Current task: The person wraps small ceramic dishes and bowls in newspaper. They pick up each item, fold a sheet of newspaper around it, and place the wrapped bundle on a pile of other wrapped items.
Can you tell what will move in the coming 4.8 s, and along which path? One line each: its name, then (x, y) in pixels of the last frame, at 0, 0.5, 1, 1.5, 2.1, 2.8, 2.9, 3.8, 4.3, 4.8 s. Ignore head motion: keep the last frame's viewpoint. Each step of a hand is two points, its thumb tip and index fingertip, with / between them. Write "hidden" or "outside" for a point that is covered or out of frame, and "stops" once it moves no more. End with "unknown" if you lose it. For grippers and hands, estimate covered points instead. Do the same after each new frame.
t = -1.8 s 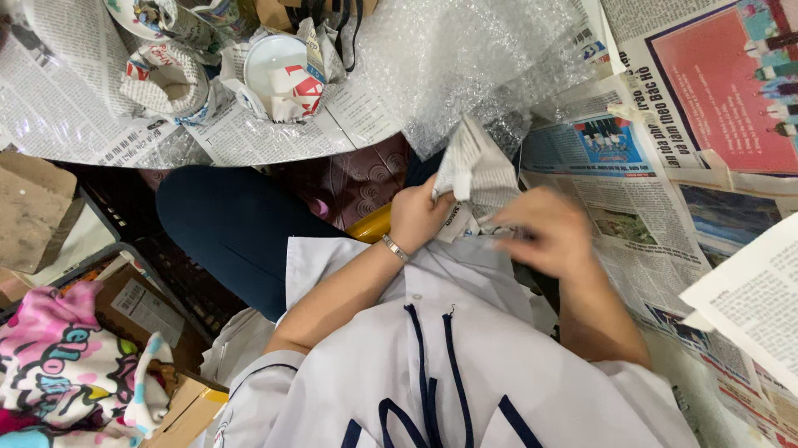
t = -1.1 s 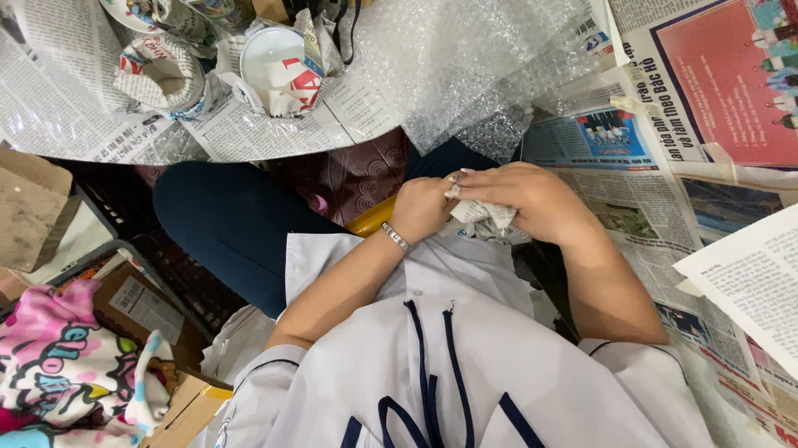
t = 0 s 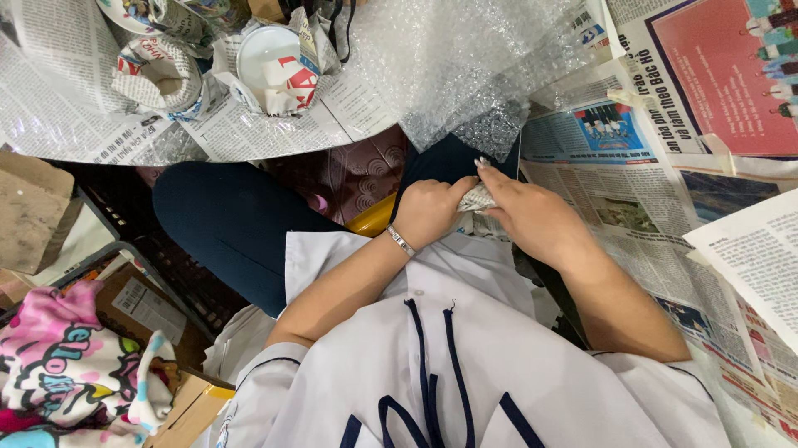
small bowl wrapped in newspaper: (479, 205) (481, 206) (493, 187) (497, 182) (502, 181) (485, 178) (483, 174) (459, 156) (429, 167) (420, 166)
left hand: (466, 206)/(474, 182) (468, 196)/(474, 176) (449, 234)/(463, 213) (440, 202)/(467, 187) (457, 198)/(467, 187) (478, 218)/(486, 200) (475, 220)/(484, 201) (433, 127)/(430, 151) (381, 159)/(391, 176) (366, 157)/(381, 182)
right hand: (488, 213)/(482, 167) (504, 189)/(492, 174) (504, 158)/(516, 151) (498, 153)/(498, 142) (493, 155)/(499, 145) (508, 162)/(520, 139) (505, 162)/(515, 125) (504, 117)/(487, 145) (484, 126)/(449, 132) (472, 127)/(444, 129)

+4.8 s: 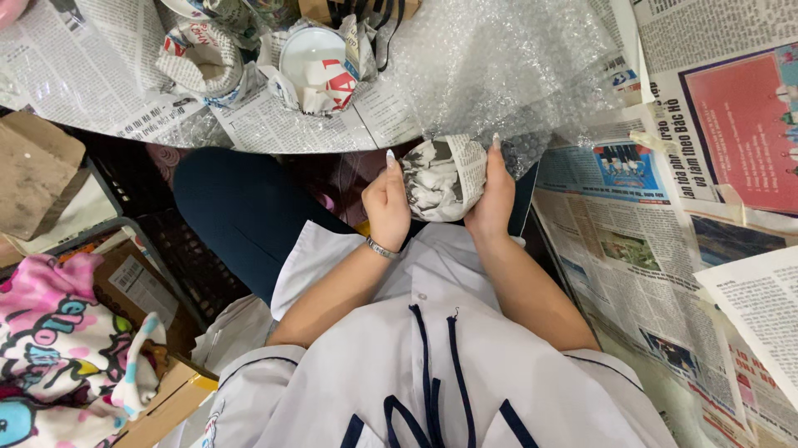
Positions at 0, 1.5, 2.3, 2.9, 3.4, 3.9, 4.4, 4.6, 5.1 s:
small bowl wrapped in newspaper: (443, 178) (397, 184) (412, 194) (407, 175) (406, 148) (377, 110) (361, 107) (357, 102) outside
left hand: (393, 163)/(402, 189) (354, 171)/(365, 199) (365, 175)/(372, 199) (352, 167)/(367, 196) (350, 150)/(364, 152) (336, 148)/(343, 133) (322, 143)/(335, 135) (318, 138)/(333, 135) (327, 129)/(362, 118)
right hand: (498, 147)/(470, 145) (415, 149)/(417, 142) (440, 156)/(434, 156) (460, 138)/(441, 147) (463, 102)/(446, 115) (430, 54)/(406, 59) (397, 81)/(388, 79) (387, 93)/(382, 81) outside

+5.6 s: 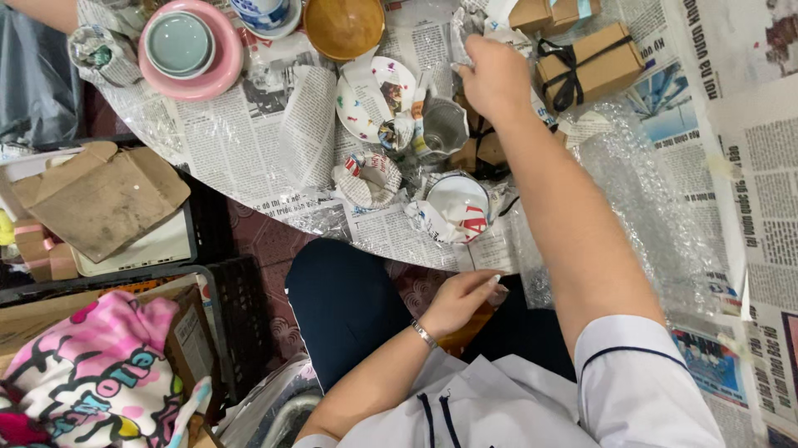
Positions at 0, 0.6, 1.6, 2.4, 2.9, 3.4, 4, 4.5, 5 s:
small bowl wrapped in newspaper: (478, 31) (462, 55) (478, 52) (474, 62) stops
left hand: (493, 282)/(502, 274) (504, 291)/(507, 275) (504, 296)/(502, 278) (490, 306)/(478, 294) (473, 321)/(457, 304) (476, 325)/(461, 307) (478, 330)/(463, 312) (485, 332)/(472, 311) (493, 326)/(481, 303)
right hand: (456, 68)/(473, 60) (453, 82)/(466, 70) (454, 80)/(450, 72) (549, 258)/(549, 240) (501, 269)/(498, 253) (502, 269)/(499, 256) (502, 265)/(498, 252) (606, 66)/(606, 61) outside

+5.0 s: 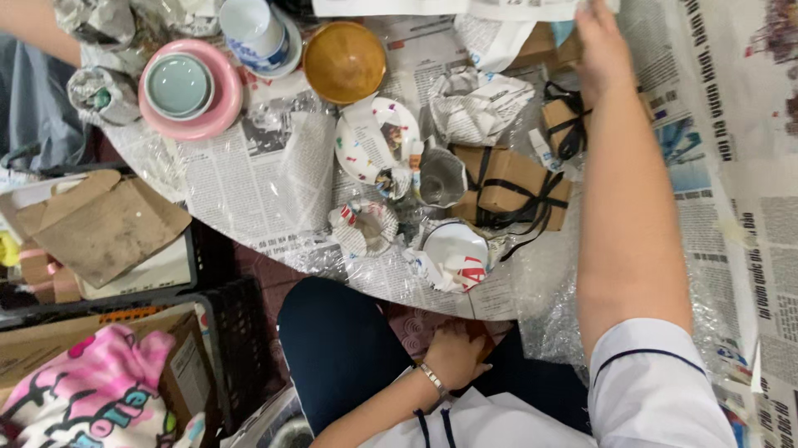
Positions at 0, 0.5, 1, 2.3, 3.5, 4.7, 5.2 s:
large newspaper sheet with blue headlines: (461, 7) (457, 37) (667, 261) (566, 290) (558, 338) (534, 314) (527, 320)
left hand: (487, 369)/(476, 343) (482, 362)/(471, 336) (487, 383)/(490, 358) (431, 429)/(441, 394) (287, 383)/(354, 321) (298, 372)/(300, 355) (363, 422)/(384, 374)
right hand: (584, 14)/outside (603, 52)/(618, 18) (746, 417)/(783, 387) outside/(710, 440) outside (694, 446)/(692, 429) (675, 447)/(674, 425)

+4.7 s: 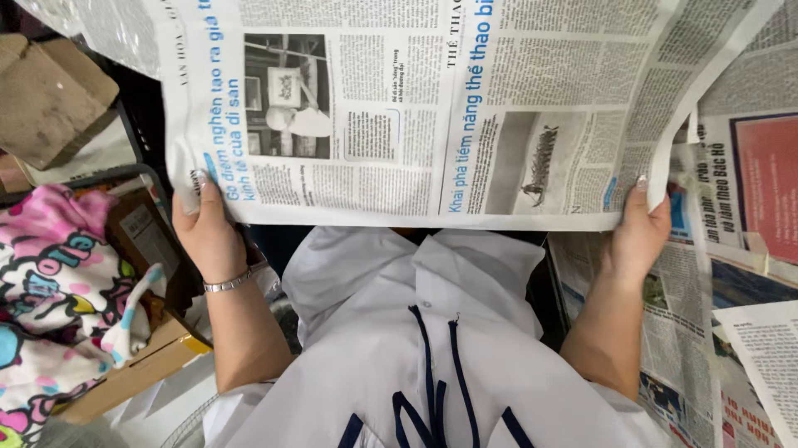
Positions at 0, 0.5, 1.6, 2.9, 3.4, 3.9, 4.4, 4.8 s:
large newspaper sheet with blue headlines: (449, 81) (444, 91) (457, 102) (451, 109) (448, 109) (456, 106) (454, 101) (451, 107)
left hand: (208, 182)/(207, 168) (283, 214)/(308, 180) (431, 213)/(435, 221) (353, 191)/(366, 194) (348, 189)/(361, 191) (324, 203)/(346, 201) (255, 162)/(240, 132) (261, 183)/(242, 142)
right hand: (641, 184)/(642, 170) (624, 194)/(626, 176) (461, 215)/(454, 224) (534, 199)/(518, 208) (536, 200)/(520, 212) (558, 197)/(537, 200) stops

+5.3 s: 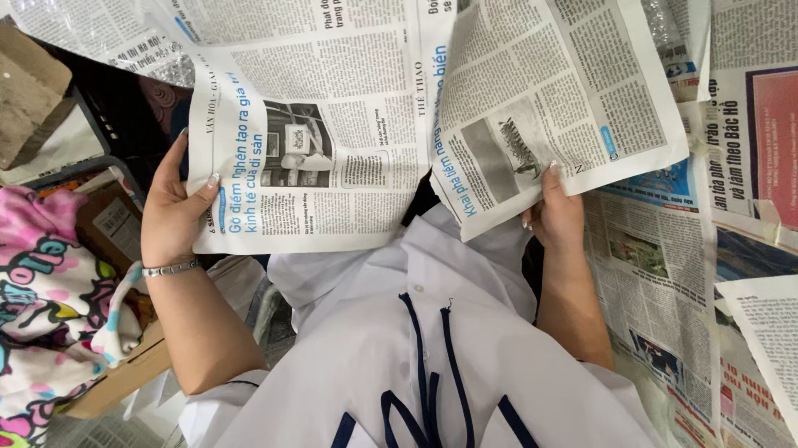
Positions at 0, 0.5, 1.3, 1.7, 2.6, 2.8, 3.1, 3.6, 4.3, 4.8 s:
large newspaper sheet with blue headlines: (434, 81) (439, 78) (437, 76) (423, 63) (419, 59) (416, 52) (415, 50) (425, 56) (426, 63) (438, 75)
left hand: (217, 181)/(189, 134) (195, 175)/(160, 133) (195, 181)/(169, 139) (359, 188)/(336, 171) (402, 147)/(402, 131) (394, 137)/(394, 127) (403, 133)/(405, 119) (408, 136)/(409, 121) (381, 125)/(377, 119) (256, 97)/(207, 63)
right hand: (554, 165)/(536, 165) (567, 170)/(550, 167) (590, 213)/(611, 218) (422, 167)/(434, 85) (413, 140)/(441, 102) (422, 122)/(428, 95) (429, 115)/(430, 102) (433, 126)/(436, 115) (436, 139)/(437, 134) (449, 151)/(453, 150)

